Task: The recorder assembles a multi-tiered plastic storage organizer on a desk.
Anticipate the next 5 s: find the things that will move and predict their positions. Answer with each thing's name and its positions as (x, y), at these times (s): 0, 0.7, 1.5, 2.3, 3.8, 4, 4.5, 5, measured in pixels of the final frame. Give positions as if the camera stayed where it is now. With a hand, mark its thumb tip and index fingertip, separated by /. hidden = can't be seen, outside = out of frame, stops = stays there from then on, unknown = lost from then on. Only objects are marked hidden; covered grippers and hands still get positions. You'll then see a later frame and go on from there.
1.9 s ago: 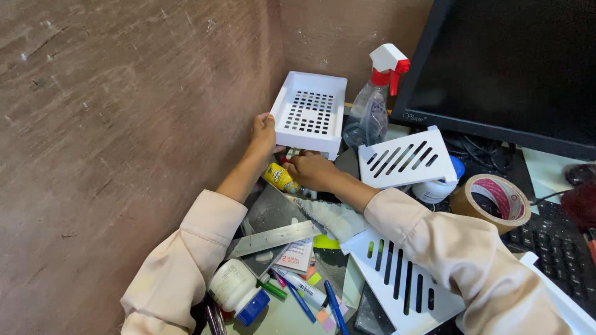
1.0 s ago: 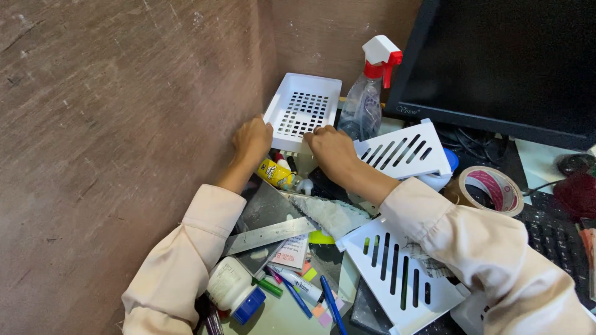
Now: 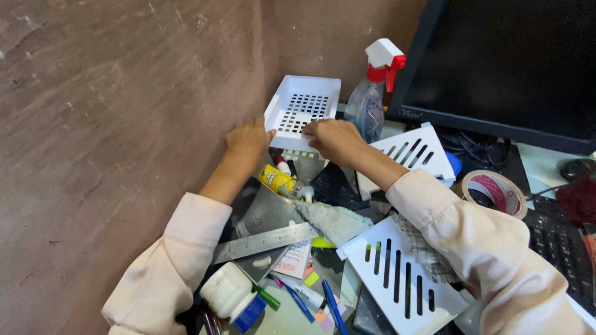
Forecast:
white perforated plastic tray: (303, 113) (300, 116) (301, 117) (301, 116) (306, 117) (306, 116) (299, 129) (300, 125)
small clear dropper bottle: (309, 177) (309, 177) (309, 177) (311, 182) (303, 161) (308, 164) (348, 202) (352, 204)
left hand: (273, 131)/(259, 119) (306, 172)/(292, 168) (323, 174)/(308, 169) (320, 179)/(302, 169) (309, 155)/(293, 141) (320, 150)/(297, 146) (271, 152)/(263, 147) (245, 152)/(248, 153)
right hand: (314, 144)/(305, 134) (314, 152)/(309, 141) (312, 159)/(312, 148) (312, 154)/(309, 145) (314, 169)/(314, 162) (320, 154)/(310, 145) (329, 201)/(324, 185) (303, 170)/(304, 160)

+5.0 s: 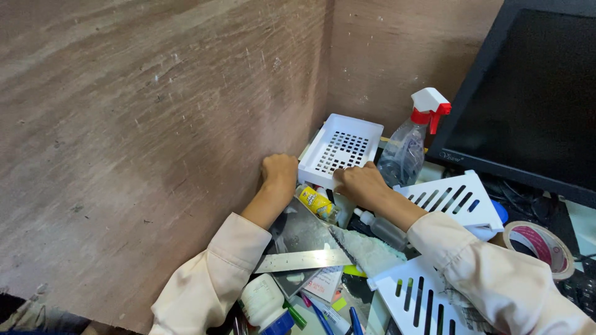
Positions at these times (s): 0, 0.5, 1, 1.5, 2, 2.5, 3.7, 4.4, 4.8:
white slotted side panel: (448, 202) (448, 202) (448, 202) (448, 202) (448, 202) (448, 202) (438, 204) (475, 205) (478, 190)
left hand: (287, 170)/(289, 171) (293, 168)/(295, 170) (296, 183)/(294, 174) (314, 182)/(311, 175) (337, 203)/(322, 193) (333, 196)/(324, 185) (360, 190)/(362, 183) (443, 228)/(457, 194) (453, 197)/(450, 183)
right hand: (339, 192)/(341, 183) (345, 178)/(348, 165) (343, 178)/(347, 169) (340, 178)/(344, 172) (338, 180)/(343, 174) (335, 191)/(333, 186) (428, 216)/(421, 198) (486, 221)/(486, 201) (532, 240)/(551, 216)

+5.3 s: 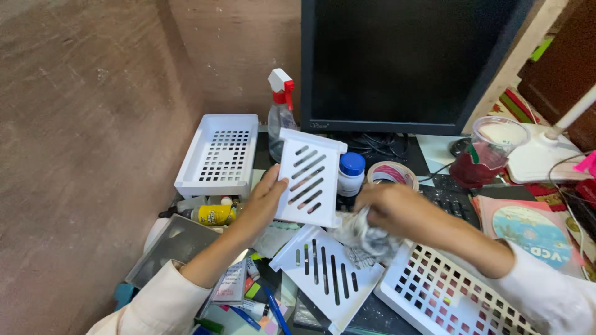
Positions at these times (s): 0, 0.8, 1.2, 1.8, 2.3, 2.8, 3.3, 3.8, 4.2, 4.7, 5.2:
white slotted side panel: (309, 179) (310, 182) (311, 204) (313, 189) (318, 208) (309, 199) (312, 197) (301, 230) (303, 229) (314, 206) (315, 211)
gray checkered cloth: (369, 234) (287, 192) (314, 169) (310, 217) (323, 165) (319, 197) (289, 219) (311, 232) (341, 168) (341, 167) (341, 155)
left hand: (286, 181)/(295, 170) (283, 193)/(298, 193) (288, 193)/(302, 179) (289, 192)/(301, 183) (293, 196)/(305, 189) (285, 189)/(300, 184) (282, 188)/(297, 187) (290, 204)/(299, 198) (291, 217)/(293, 205) (288, 193)/(289, 184) (290, 198)/(294, 200)
right hand: (370, 219)/(358, 212) (299, 220)/(295, 195) (333, 189)/(323, 164) (323, 238)/(311, 224) (333, 173)/(335, 153) (341, 204)/(315, 192) (303, 270)/(290, 233) (320, 265)/(326, 239) (342, 193)/(345, 174) (343, 175)/(345, 158) (347, 150)/(350, 138)

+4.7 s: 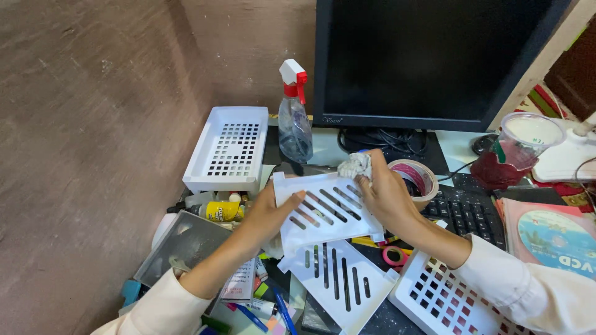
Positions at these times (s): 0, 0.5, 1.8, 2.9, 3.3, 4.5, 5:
white slotted side panel: (327, 208) (328, 214) (322, 200) (331, 196) (334, 197) (317, 206) (308, 196)
gray checkered cloth: (355, 167) (354, 155) (312, 207) (316, 170) (321, 179) (358, 168) (321, 200)
left hand: (300, 195)/(300, 184) (302, 199)/(305, 201) (285, 185)/(294, 179) (280, 175)/(297, 174) (287, 181)/(309, 188) (290, 186)/(297, 184) (273, 171)/(288, 177)
right hand: (360, 177)/(361, 159) (366, 152)/(369, 138) (332, 224)/(319, 208) (314, 226)/(292, 197) (317, 220)/(304, 190) (342, 163)/(358, 158) (309, 231)/(294, 204)

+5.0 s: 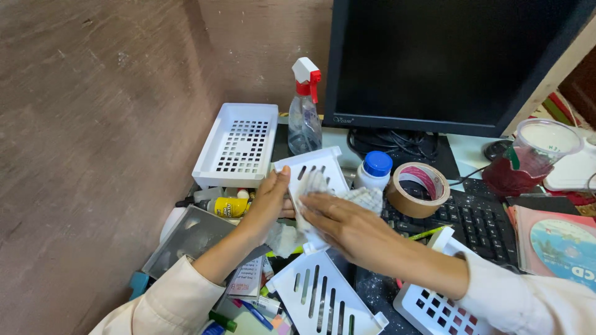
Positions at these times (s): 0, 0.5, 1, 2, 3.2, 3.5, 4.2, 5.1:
white slotted side panel: (319, 195) (327, 200) (316, 188) (337, 193) (335, 190) (341, 197) (308, 168) (259, 151)
gray checkered cloth: (333, 200) (360, 206) (348, 217) (350, 185) (344, 188) (371, 166) (369, 204) (364, 227)
left hand: (285, 169)/(298, 176) (296, 177)/(308, 184) (289, 170)/(298, 177) (300, 179)/(310, 171) (290, 172)/(303, 168) (300, 175)/(314, 173) (263, 156)/(276, 150) (264, 155)/(258, 149)
right hand: (320, 231)/(306, 203) (324, 214)/(306, 189) (346, 233)/(342, 212) (315, 210)/(316, 167) (330, 227)/(311, 199) (363, 189)/(349, 158) (377, 219)/(358, 183) (331, 178)/(322, 165)

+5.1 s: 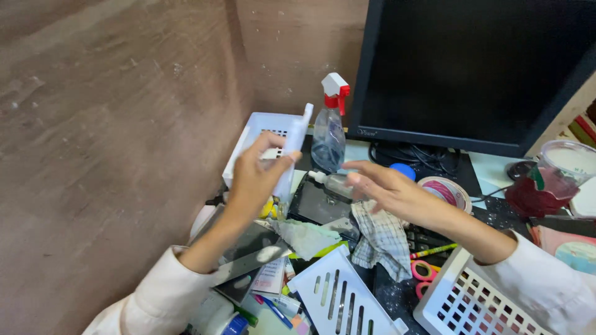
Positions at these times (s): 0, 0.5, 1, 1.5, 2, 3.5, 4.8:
white perforated plastic tray: (263, 149) (263, 149) (263, 149) (276, 147) (275, 154) stops
white slotted side panel: (292, 154) (284, 147) (283, 101) (280, 92) (273, 89) (283, 93) (281, 95)
left hand: (295, 157)/(290, 152) (300, 162)/(311, 151) (247, 104)/(241, 95) (252, 130)/(251, 124) (253, 143)/(252, 136) (262, 106)/(255, 90) (258, 110)/(260, 97)
right hand: (354, 182)/(345, 171) (319, 137)/(313, 139) (313, 89)/(311, 85) (306, 82)/(306, 79) (301, 83)/(298, 76) (306, 78)/(306, 78) (304, 81)/(304, 82)

